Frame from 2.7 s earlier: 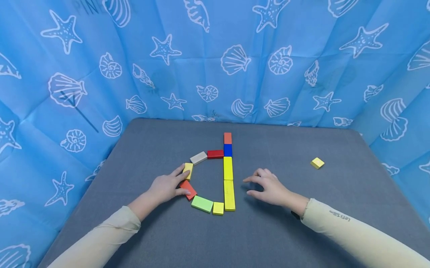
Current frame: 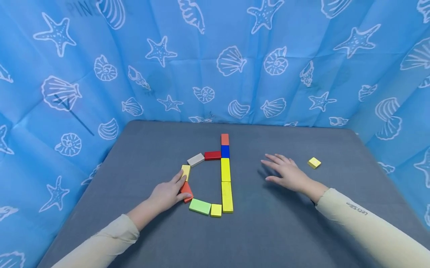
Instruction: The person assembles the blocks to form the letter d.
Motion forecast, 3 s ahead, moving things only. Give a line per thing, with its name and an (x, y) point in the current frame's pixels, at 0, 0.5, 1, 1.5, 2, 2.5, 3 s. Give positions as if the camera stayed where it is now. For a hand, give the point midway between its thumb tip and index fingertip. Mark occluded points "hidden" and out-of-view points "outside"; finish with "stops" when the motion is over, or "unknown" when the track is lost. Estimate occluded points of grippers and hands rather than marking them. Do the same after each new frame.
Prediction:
small yellow square block: (314, 162) (314, 162) (314, 164) (313, 164) (297, 163) (269, 190) hidden
right hand: (269, 170) (312, 162) (318, 165) (316, 164) (302, 166) (274, 193) unknown

